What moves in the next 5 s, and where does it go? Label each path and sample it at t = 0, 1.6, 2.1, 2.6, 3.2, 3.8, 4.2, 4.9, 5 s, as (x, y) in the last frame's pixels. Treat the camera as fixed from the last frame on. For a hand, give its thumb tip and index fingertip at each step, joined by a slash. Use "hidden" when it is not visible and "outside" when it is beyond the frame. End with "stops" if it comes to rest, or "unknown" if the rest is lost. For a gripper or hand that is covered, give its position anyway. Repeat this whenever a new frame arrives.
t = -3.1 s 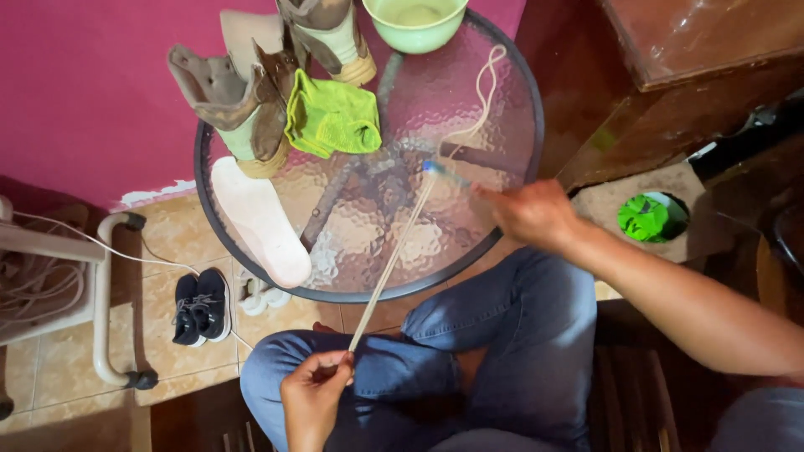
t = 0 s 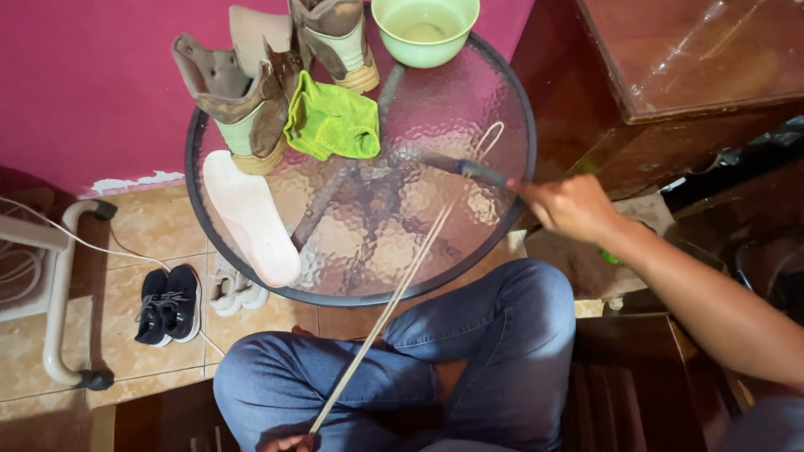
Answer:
blue toothbrush: (487, 175) (474, 60) (486, 91) (480, 57) (497, 39) (451, 16) (454, 13) (489, 33) (498, 63)
beige shoelace: hidden (376, 239) (379, 231) (387, 233) (412, 220) (406, 227) (406, 224) (402, 233) (399, 233)
right hand: (533, 202)/(524, 196) (500, 93)/(504, 82) (511, 108)/(514, 105) (507, 93)/(511, 92) (500, 75)/(520, 75) (471, 15)/(476, 12) (484, 15)/(485, 13) (512, 40)/(512, 32) (525, 58)/(522, 54)

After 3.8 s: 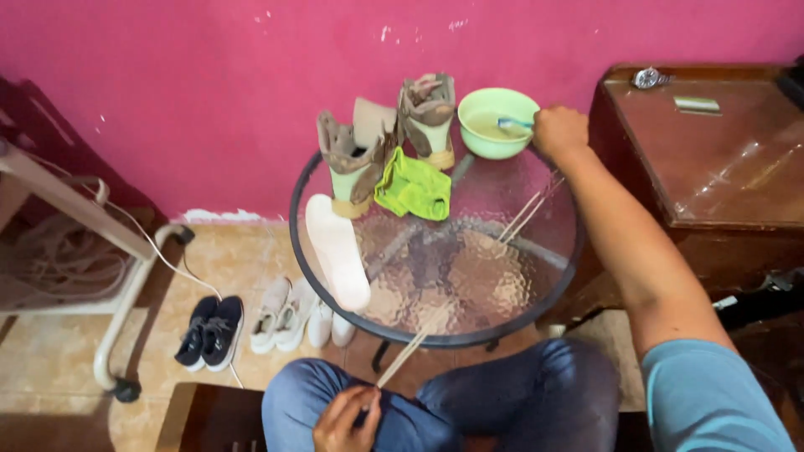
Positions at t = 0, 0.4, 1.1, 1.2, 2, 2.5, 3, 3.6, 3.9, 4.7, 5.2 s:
blue toothbrush: (523, 126) (526, 124) (554, 140) (560, 162) (547, 217) (568, 191) (550, 220) (462, 305) (478, 287) (484, 302) (481, 302)
beige shoelace: (471, 276) (472, 274) (468, 279) (467, 278) (481, 267) (490, 258) (497, 249) (492, 246) (493, 245) (503, 241) (503, 239)
left hand: (377, 391)/(376, 390) (374, 390)/(376, 389) (377, 394)/(376, 394) (379, 392)/(378, 390) (389, 384)/(388, 379) (424, 317)/(426, 315) (414, 319)/(417, 315) (420, 326)/(422, 326) (420, 328)/(424, 326) (429, 333)/(430, 336) (432, 332)/(435, 337)
right hand: (540, 127)/(543, 125) (550, 128)/(551, 127) (573, 148)/(573, 142) (584, 161)/(580, 159) (573, 239)/(559, 220) (589, 211)/(578, 197) (576, 242)/(571, 239) (498, 330)/(490, 326) (516, 321)/(514, 324) (521, 335)/(507, 324) (513, 335)/(513, 336)

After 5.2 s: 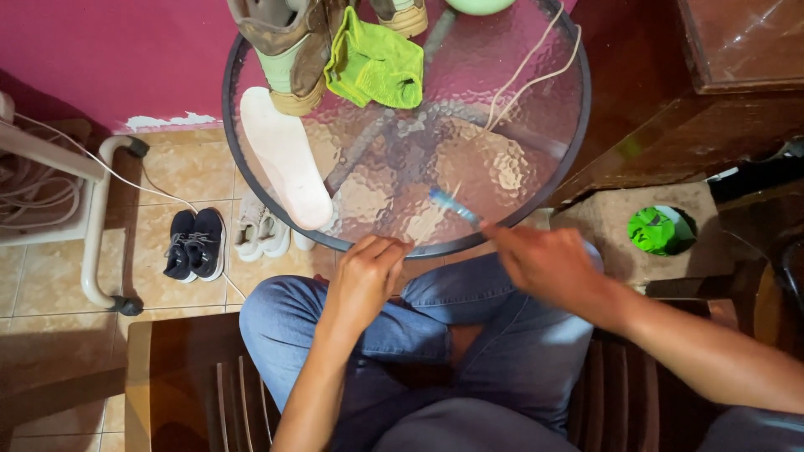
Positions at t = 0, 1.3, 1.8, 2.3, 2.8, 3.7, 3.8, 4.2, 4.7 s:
blue toothbrush: (461, 211) (463, 201) (452, 206) (448, 216) (465, 210) (500, 153) (484, 184) (522, 135) (517, 132)
beige shoelace: (487, 131) (487, 136) (485, 132) (492, 133) (489, 149) (458, 173) (458, 177) (458, 186) (473, 157)
left hand: (405, 252)/(409, 255) (403, 262)/(404, 268) (384, 271)/(390, 269) (381, 279)/(383, 276) (381, 281)/(384, 280) (373, 327)/(375, 319) (373, 331)/(375, 322) (390, 345)/(377, 316) (440, 267)/(448, 268)
right hand: (497, 247)/(498, 246) (498, 241)/(481, 229) (500, 240)/(481, 217) (508, 233)/(482, 215) (517, 232)/(493, 211) (544, 188)/(529, 162) (534, 204)/(513, 182) (556, 166)/(540, 150) (553, 166)/(536, 148)

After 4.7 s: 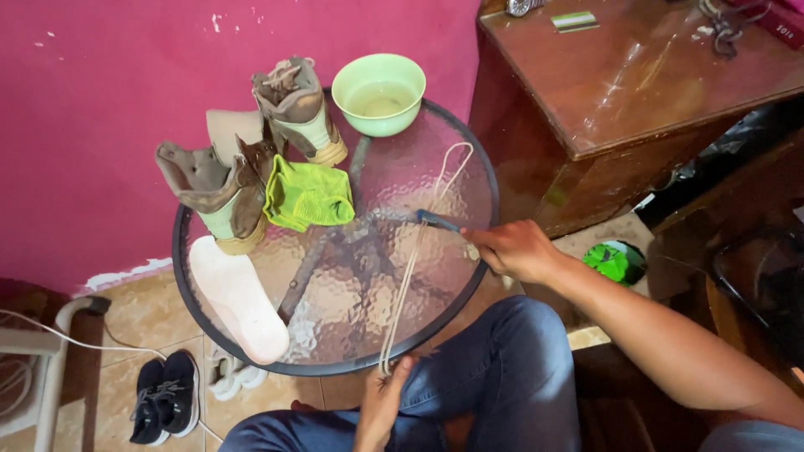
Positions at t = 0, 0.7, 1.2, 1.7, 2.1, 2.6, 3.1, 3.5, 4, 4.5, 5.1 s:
blue toothbrush: (443, 223) (444, 223) (432, 277) (449, 222) (458, 235) (457, 240) (464, 209) (479, 186) (479, 184) (472, 205) (460, 237)
beige shoelace: (415, 251) (425, 231) (423, 244) (423, 245) (426, 248) (422, 251) stops
left hand: (410, 363)/(419, 361) (407, 304)/(400, 309) (390, 331)/(385, 342) (387, 337)/(381, 351) (391, 346)/(384, 358) (385, 345)/(379, 359) stops
right hand: (481, 245)/(463, 233) (483, 246)/(474, 245) (482, 283)/(457, 272) (491, 239)/(477, 236) (491, 245)/(476, 240) (492, 248)/(470, 242) (498, 216)/(483, 214) (506, 201)/(490, 193) (508, 200)/(489, 192) (499, 214)/(480, 205) (486, 240)/(474, 232)

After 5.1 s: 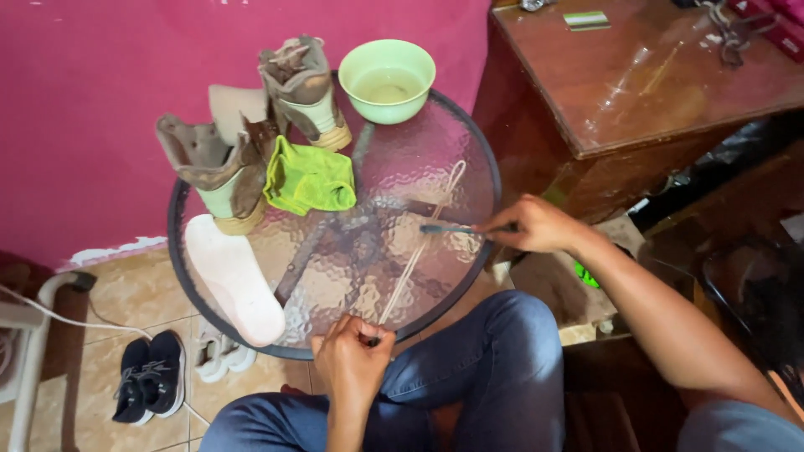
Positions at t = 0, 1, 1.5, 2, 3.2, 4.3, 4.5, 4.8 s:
blue toothbrush: (462, 229) (464, 226) (475, 188) (488, 171) (474, 213) (476, 205) (500, 167) (476, 204)
right hand: (488, 233)/(476, 224) (490, 230)/(477, 221) (498, 209)/(485, 198) (508, 189)/(496, 178) (495, 217)/(477, 211) (503, 212)/(488, 203) (515, 184)/(506, 172) (503, 213)/(488, 204)

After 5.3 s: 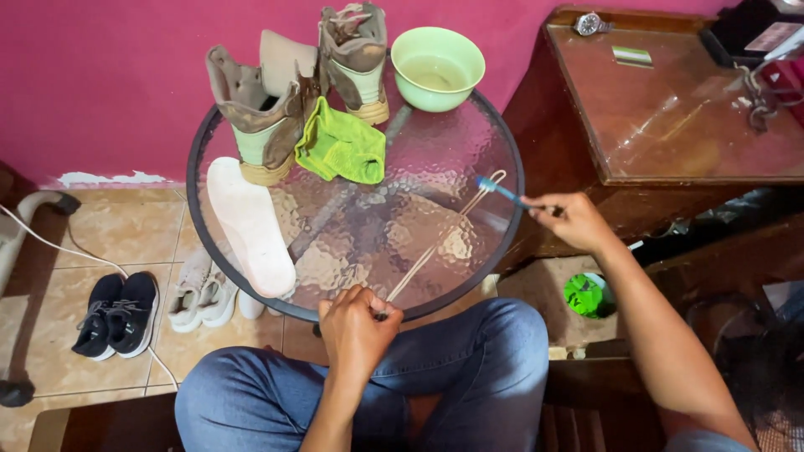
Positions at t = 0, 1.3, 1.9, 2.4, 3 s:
blue toothbrush: (513, 196) (511, 202) (520, 197) (524, 193) (535, 174)
right hand: (535, 212)/(523, 198) (539, 217)/(522, 204) (544, 213)/(529, 199) (543, 210)/(533, 200) (546, 199)/(538, 188)

